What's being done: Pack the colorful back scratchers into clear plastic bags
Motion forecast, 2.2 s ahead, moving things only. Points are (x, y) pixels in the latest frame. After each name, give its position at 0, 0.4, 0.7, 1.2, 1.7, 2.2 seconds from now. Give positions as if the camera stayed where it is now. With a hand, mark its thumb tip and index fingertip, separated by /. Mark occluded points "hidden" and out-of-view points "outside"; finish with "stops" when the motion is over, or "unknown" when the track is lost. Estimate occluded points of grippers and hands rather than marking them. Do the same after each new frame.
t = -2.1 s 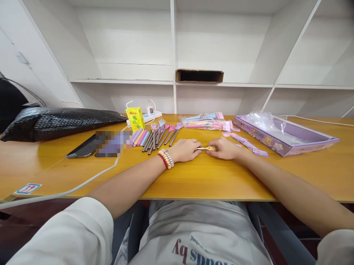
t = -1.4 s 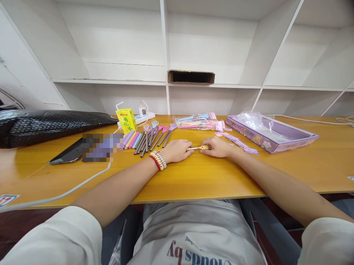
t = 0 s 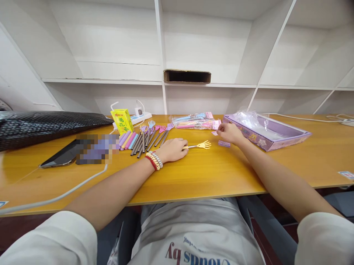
right hand: (218, 132)/(218, 133) (222, 135)/(229, 135) stops

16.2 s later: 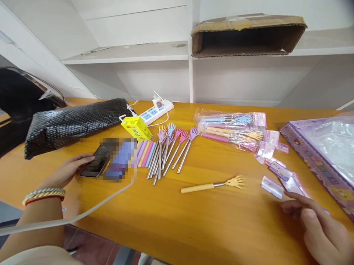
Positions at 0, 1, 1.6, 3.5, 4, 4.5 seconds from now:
left hand: (97, 158)/(97, 156) (97, 171)/(92, 154) (88, 162)/(90, 156) (84, 170)/(86, 166) (85, 170)/(88, 165) (90, 163)/(90, 164)

